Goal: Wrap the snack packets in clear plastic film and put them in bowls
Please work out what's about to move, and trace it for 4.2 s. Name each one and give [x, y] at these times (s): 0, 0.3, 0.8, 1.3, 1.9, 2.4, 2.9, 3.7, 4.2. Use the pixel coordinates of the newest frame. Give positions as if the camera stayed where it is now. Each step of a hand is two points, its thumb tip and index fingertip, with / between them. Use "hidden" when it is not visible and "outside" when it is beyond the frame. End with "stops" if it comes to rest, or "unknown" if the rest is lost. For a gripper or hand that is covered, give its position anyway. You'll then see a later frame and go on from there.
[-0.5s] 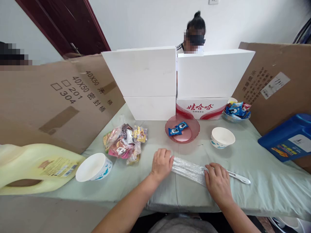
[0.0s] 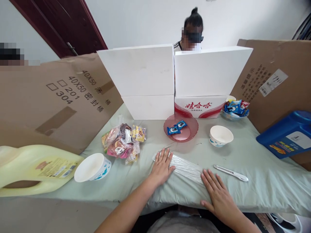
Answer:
clear plastic film: [187, 170] [192, 185] [196, 176] [194, 176] [195, 180] [193, 177] [193, 186] [191, 171] [192, 171]
left hand: [173, 165]/[172, 153] [195, 196]/[197, 186] [192, 201]/[200, 188] [185, 177]/[186, 174] [189, 169]/[195, 170] [188, 170]/[195, 172] [192, 175]/[195, 176] [188, 171]/[194, 164] [187, 169]/[191, 166]
right hand: [201, 199]/[201, 175] [215, 209]/[208, 204] [202, 172]/[199, 172] [194, 164]/[194, 164] [202, 185]/[201, 174] [191, 214]/[185, 191] [198, 203]/[193, 202] [195, 166]/[194, 168] [198, 170]/[194, 166]

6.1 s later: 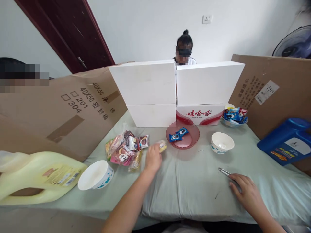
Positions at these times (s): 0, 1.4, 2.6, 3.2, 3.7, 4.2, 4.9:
clear plastic film: [161, 146] [184, 171] [183, 177] [181, 182] [183, 188] [184, 190] [181, 191]
yellow snack packets: [161, 148] [180, 170] [186, 176] [187, 177] [191, 178] [190, 176] [178, 172]
white utility knife: [232, 179] [194, 176] [229, 186] stops
left hand: [158, 155]/[159, 147] [184, 187]/[188, 178] [162, 174]/[164, 168] [183, 215]/[181, 212] [182, 185]/[189, 173] [179, 182]/[186, 165] [174, 177]/[178, 162]
right hand: [230, 182]/[229, 176] [199, 180]/[190, 174] [206, 175]/[203, 167] [204, 205]/[203, 207] [202, 197]/[198, 200] [197, 182]/[192, 175] [196, 174]/[190, 166]

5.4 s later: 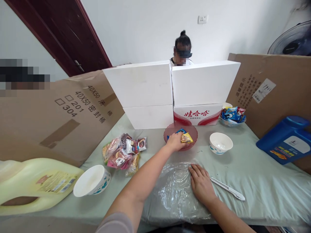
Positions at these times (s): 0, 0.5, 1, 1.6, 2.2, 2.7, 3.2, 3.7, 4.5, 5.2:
clear plastic film: [179, 192] [182, 196] [182, 188] [179, 186] [181, 184] [181, 180] [179, 178] [182, 178] [177, 179] [180, 179]
yellow snack packets: [185, 138] [180, 142] stops
left hand: [186, 144]/[183, 136] [188, 170]/[191, 167] [170, 177]/[170, 165] [161, 216]/[165, 195] [156, 179]/[157, 174] [157, 173]/[155, 165] [154, 171]/[153, 165] [186, 187]/[186, 170] [154, 184]/[154, 175] [152, 186]/[156, 188]
right hand: [194, 176]/[188, 168] [193, 177]/[188, 168] [191, 172]/[191, 164] [203, 214]/[194, 189] [206, 187]/[204, 180] [204, 175]/[204, 168] [200, 171]/[201, 167] [204, 170]/[204, 165] [185, 189]/[185, 169] [207, 192]/[204, 192]

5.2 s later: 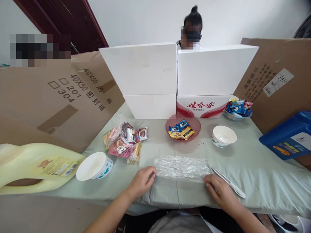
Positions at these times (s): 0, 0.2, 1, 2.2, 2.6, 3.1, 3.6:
clear plastic film: [181, 169] [181, 167] [181, 165] [188, 173] stops
left hand: [153, 174]/[157, 176] [157, 161]/[159, 159] [182, 174]/[180, 159] [191, 207]/[188, 175] [184, 186]/[185, 171] [188, 171]/[186, 170] [186, 169]/[191, 165]
right hand: [207, 182]/[203, 182] [205, 167]/[204, 167] [184, 173]/[183, 159] [198, 184]/[193, 182] [190, 160]/[188, 154] [193, 157]/[193, 150] [193, 189]/[188, 186]

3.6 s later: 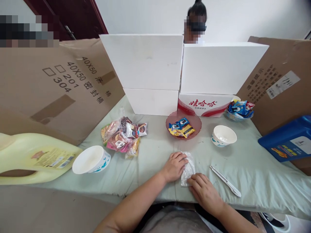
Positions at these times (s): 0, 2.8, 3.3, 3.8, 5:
clear plastic film: [188, 170] [220, 134] [223, 137] stops
right hand: [191, 187]/[186, 183] [222, 131]/[221, 131] [214, 147]/[212, 143] [201, 162]/[198, 155] [199, 177]/[196, 167]

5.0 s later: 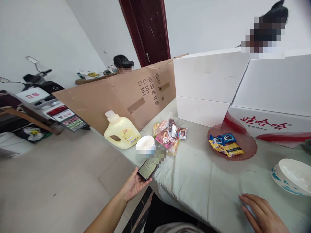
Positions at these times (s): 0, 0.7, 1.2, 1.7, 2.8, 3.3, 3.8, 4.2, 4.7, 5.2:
clear plastic film: [173, 148] [174, 145] [230, 189] [227, 188] [227, 191] [228, 190] [229, 189] [227, 198] [214, 197] [221, 191]
golden-orange snack packet: [173, 148] [174, 145] [230, 191] [224, 192] [230, 194] [228, 194] [230, 195] [229, 194] [228, 166] [228, 136]
white utility knife: outside outside [287, 232] [240, 198] outside stops
left hand: [142, 168]/[148, 170] [176, 154]/[176, 145] [215, 189]/[227, 187] [218, 195]/[223, 188] [194, 169]/[194, 167] [212, 185]/[217, 181] [207, 186]/[213, 191] [220, 203]/[225, 203] [222, 169]/[227, 159] outside/[224, 212]

